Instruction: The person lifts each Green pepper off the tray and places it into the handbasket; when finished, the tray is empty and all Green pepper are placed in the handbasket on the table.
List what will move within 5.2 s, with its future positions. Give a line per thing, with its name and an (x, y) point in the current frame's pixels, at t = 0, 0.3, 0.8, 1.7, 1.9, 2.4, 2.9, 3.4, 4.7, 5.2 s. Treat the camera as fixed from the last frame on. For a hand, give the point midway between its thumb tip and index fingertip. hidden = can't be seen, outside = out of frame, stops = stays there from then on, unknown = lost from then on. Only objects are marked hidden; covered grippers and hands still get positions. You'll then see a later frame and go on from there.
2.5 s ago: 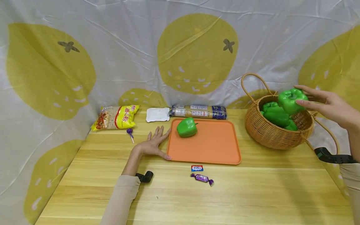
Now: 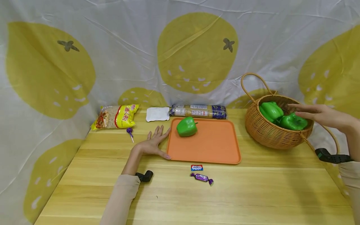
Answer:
green bell pepper: (187, 127) (187, 127) (187, 127) (184, 129) (185, 129) (185, 129) (201, 136) (243, 120) (294, 101) (294, 105)

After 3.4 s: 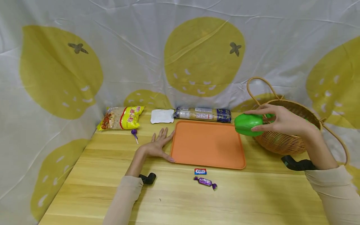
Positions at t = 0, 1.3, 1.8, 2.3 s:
green bell pepper: (249, 124) (301, 106) (301, 110) hidden
right hand: (246, 122) (301, 98) (301, 104) unknown

